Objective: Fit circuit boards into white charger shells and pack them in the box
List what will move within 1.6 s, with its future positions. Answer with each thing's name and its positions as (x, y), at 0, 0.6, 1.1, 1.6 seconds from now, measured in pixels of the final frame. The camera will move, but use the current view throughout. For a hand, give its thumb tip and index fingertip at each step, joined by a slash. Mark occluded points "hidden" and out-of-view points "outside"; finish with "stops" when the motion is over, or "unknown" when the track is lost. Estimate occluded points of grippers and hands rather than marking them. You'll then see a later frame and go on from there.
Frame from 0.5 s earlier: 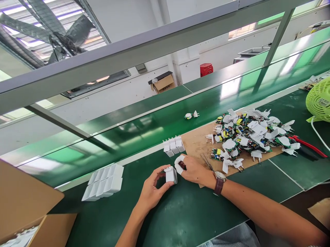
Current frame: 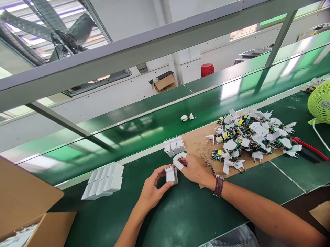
white charger shell with plug: (171, 175) (171, 175) (162, 151) (165, 150)
left hand: (172, 181)/(169, 166) (171, 182)/(167, 168) (162, 153)/(156, 144) (138, 154)/(133, 148)

